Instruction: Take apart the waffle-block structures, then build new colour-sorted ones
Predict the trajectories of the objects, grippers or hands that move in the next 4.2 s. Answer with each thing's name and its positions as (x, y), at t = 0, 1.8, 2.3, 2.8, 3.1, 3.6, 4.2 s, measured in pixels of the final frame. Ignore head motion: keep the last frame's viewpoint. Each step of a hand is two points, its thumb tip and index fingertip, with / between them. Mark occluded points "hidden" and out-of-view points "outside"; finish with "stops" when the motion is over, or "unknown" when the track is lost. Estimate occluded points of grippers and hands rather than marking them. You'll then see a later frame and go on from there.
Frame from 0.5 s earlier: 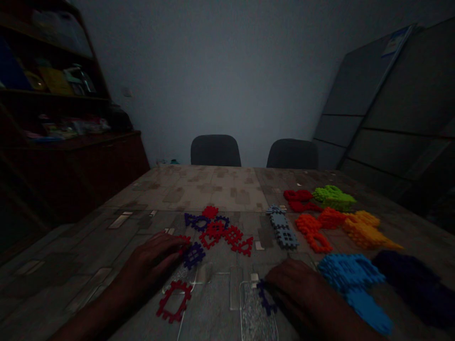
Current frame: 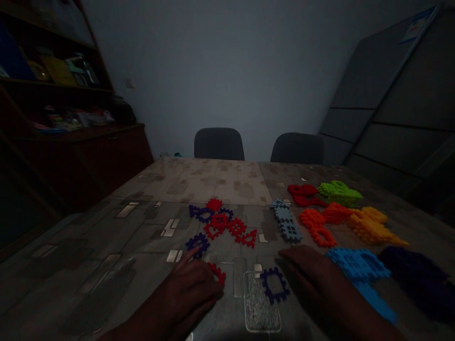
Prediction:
red square waffle frame: (215, 277) (213, 289) stops
purple square waffle frame: (274, 284) (274, 284) (274, 284) (263, 296) (261, 293) (259, 286) (260, 285)
purple square waffle frame: (225, 214) (225, 214) (225, 214) (226, 214) (225, 215) (226, 213) (257, 282)
left hand: (210, 299)/(225, 299) (189, 237)/(199, 230) (210, 228)/(218, 231) (217, 219)/(230, 210) (213, 220)/(232, 210) (221, 223)/(234, 200) (250, 306)/(267, 257)
right hand: (291, 266)/(277, 260) (270, 295)/(258, 274) unknown

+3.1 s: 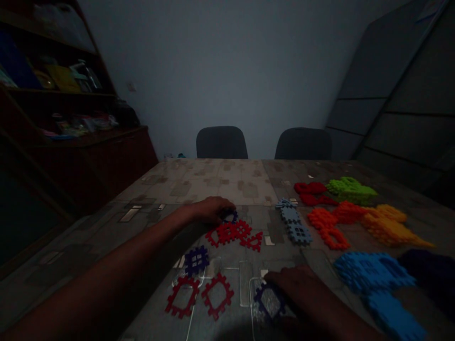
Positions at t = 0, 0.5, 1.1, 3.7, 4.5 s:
purple square waffle frame: (229, 216) (230, 214) (265, 288) stops
purple waffle tile with arched opening: (207, 218) (207, 218) (207, 218) (200, 223) (232, 254)
left hand: (217, 222)/(236, 211) (225, 226)/(237, 201) (258, 315)/(275, 262) (206, 218)/(207, 211) (233, 272)/(244, 223)
right hand: (291, 320)/(263, 280) (279, 318)/(264, 276) (298, 303)/(279, 268) unknown

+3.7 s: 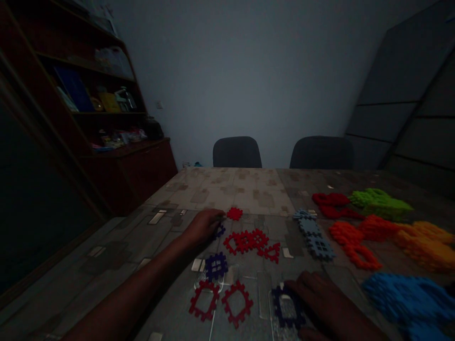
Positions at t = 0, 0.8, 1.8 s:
purple waffle tile with arched opening: (218, 229) (252, 262) (285, 303)
left hand: (224, 225)/(224, 218) (252, 281)/(262, 232) (212, 252)/(221, 240)

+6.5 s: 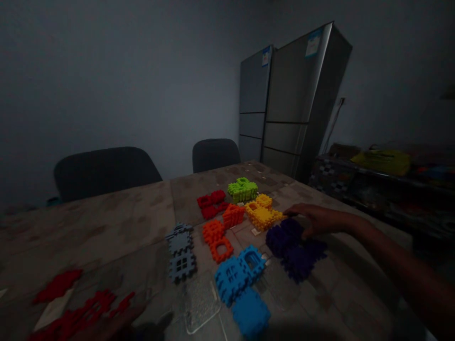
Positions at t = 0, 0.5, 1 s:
right hand: (304, 236)/(285, 217) (305, 210)/(300, 206) (311, 214)/(305, 212)

